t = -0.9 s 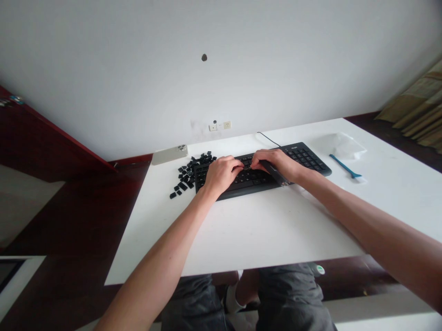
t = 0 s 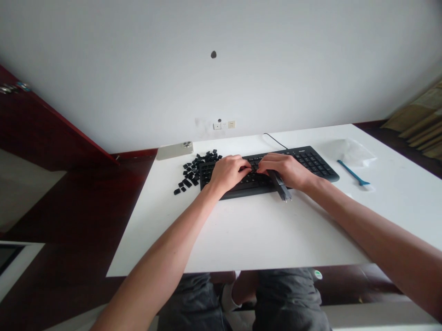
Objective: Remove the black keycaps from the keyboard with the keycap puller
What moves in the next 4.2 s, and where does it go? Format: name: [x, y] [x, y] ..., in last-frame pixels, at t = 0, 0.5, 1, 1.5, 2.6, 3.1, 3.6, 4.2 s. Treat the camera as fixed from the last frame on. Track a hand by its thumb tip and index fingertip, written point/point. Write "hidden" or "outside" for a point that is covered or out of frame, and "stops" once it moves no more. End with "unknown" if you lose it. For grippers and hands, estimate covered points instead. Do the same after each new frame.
black keycap puller: [278, 183] [278, 181] [265, 177] [261, 177] [269, 162] [267, 166] [269, 167] [279, 157]
left hand: [249, 169]/[250, 169] [250, 169]/[250, 170] [249, 170]/[251, 171] [249, 168]/[250, 171] [247, 168]/[250, 169] [254, 166]/[258, 171] [254, 167]/[260, 170] [252, 169]/[258, 164]
right hand: [266, 170]/[260, 176] [265, 172]/[260, 174] [269, 168]/[257, 169] [267, 167]/[254, 168] [256, 159]/[253, 160] [257, 161]/[255, 161] [258, 162]/[256, 161] [267, 151]/[266, 152]

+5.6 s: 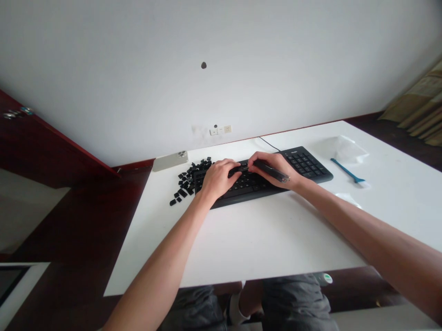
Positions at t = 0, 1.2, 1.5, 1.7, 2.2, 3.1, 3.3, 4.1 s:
black keycap puller: [269, 170] [277, 162] [274, 171] [270, 177] [272, 177] [267, 189] [262, 192] [256, 186]
black keyboard: [262, 177] [263, 188] stops
left hand: [240, 172]/[242, 167] [253, 208]/[250, 168] [242, 179]/[241, 172] [242, 179]/[243, 175] [240, 180]/[241, 178] [231, 180]/[242, 178] [237, 178]/[242, 180] [238, 178]/[242, 179]
right hand: [251, 168]/[251, 168] [260, 158]/[259, 158] [258, 169]/[256, 167] [255, 178]/[251, 179] [252, 180]/[251, 182] [258, 182]/[250, 188] [258, 181]/[246, 185] [256, 177]/[247, 180]

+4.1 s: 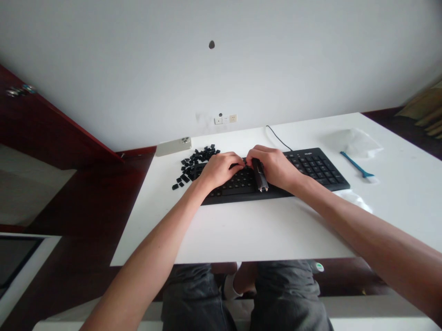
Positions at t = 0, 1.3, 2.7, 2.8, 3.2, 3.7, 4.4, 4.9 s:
black keycap puller: [260, 175] [257, 174] [273, 155] [273, 158] [273, 157] [281, 145] [249, 168] [245, 176]
black keyboard: [272, 177] [272, 177] [272, 177] [272, 177] [272, 177] [261, 176] [270, 176] [270, 176]
black keycap: [245, 163] hidden [211, 153] [212, 152] hidden hidden hidden hidden
left hand: [242, 166]/[246, 168] [249, 163]/[249, 175] [214, 153]/[216, 153] [216, 152]/[218, 152] [231, 161]/[232, 161] [212, 157]/[218, 155] [222, 163]/[226, 163] [224, 164]/[228, 163]
right hand: [260, 165]/[251, 168] [254, 168]/[250, 168] [260, 156]/[265, 154] [258, 157]/[263, 155] [256, 155]/[257, 155] [262, 145]/[265, 150] [233, 161]/[234, 165] [237, 162]/[230, 168]

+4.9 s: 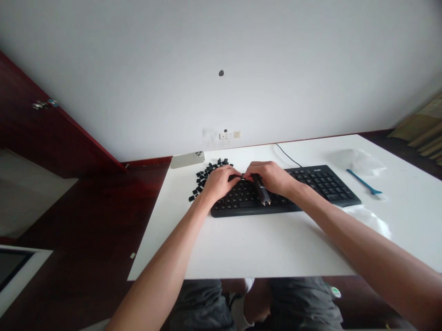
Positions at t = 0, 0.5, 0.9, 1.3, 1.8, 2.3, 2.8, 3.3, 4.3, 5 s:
black keycap puller: [261, 189] [260, 191] [255, 190] [249, 184] [254, 175] [252, 180] [266, 167] [267, 166] [267, 165] [270, 176]
black keycap: [242, 176] [242, 176] hidden hidden hidden hidden hidden [244, 174] [228, 168] hidden
left hand: [239, 178]/[243, 177] [239, 177]/[240, 177] [233, 177]/[241, 177] [240, 177]/[240, 177] [242, 178]/[245, 177] [243, 176]/[247, 180] [245, 177]/[248, 176] [243, 176]/[248, 172] [226, 168]/[231, 166] [242, 179]/[246, 177]
right hand: [253, 177]/[247, 182] [255, 177]/[247, 182] [253, 177]/[245, 180] [250, 175]/[242, 175] [243, 171]/[245, 173] [246, 175]/[243, 174] [257, 158]/[259, 161] [257, 158]/[260, 161] [256, 160]/[259, 163] [257, 177]/[254, 177]

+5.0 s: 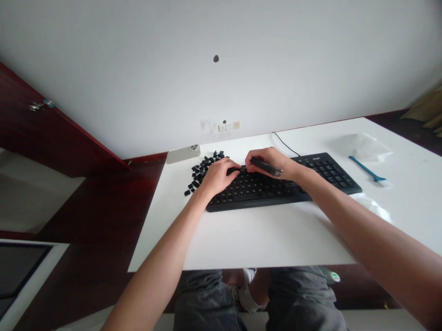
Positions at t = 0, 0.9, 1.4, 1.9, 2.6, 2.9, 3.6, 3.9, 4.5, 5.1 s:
black keycap puller: [264, 166] [246, 171] [252, 160] [250, 154] [250, 158] [263, 150] [263, 160] [267, 158] [269, 160] [257, 183]
black keycap: hidden hidden hidden hidden hidden [242, 168] [220, 162] hidden hidden hidden
left hand: [237, 171]/[242, 169] [240, 170]/[241, 169] [245, 169]/[246, 165] [245, 167]/[245, 168] [244, 166]/[246, 169] [246, 166]/[247, 168] [221, 159]/[223, 162] [225, 160]/[226, 160] [242, 169]/[246, 169] [245, 170]/[246, 173]
right hand: [252, 169]/[248, 169] [254, 165]/[244, 161] [243, 161]/[245, 162] [237, 154]/[244, 162] [237, 155]/[244, 163] [248, 143]/[253, 154] [246, 155]/[251, 159] [246, 160]/[250, 162] [250, 164]/[251, 165] [261, 171]/[248, 175]

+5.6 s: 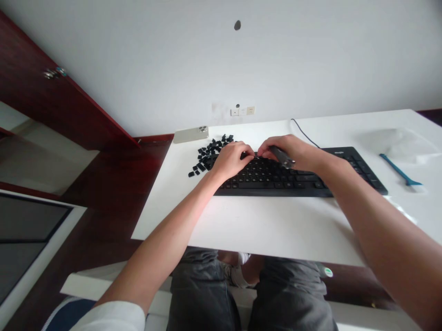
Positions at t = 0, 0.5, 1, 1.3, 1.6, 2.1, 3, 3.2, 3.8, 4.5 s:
black keycap puller: [280, 156] [286, 156] [278, 167] [278, 164] [270, 159] [272, 161] [288, 143] [290, 149] [282, 159] [291, 138]
left hand: [252, 156]/[254, 159] [256, 156]/[256, 157] [256, 155]/[256, 158] [255, 155]/[254, 157] [254, 157]/[257, 156] [258, 156]/[262, 158] [263, 155]/[266, 155] [261, 156]/[266, 157] [261, 158]/[265, 156] [260, 155]/[261, 156]
right hand: [268, 160]/[259, 159] [269, 158]/[263, 157] [281, 159]/[260, 162] [282, 159]/[263, 159] [277, 152]/[265, 153] [276, 152]/[266, 154] [272, 148]/[270, 152] [276, 153]/[271, 156] [280, 153]/[269, 157] [276, 145]/[279, 157]

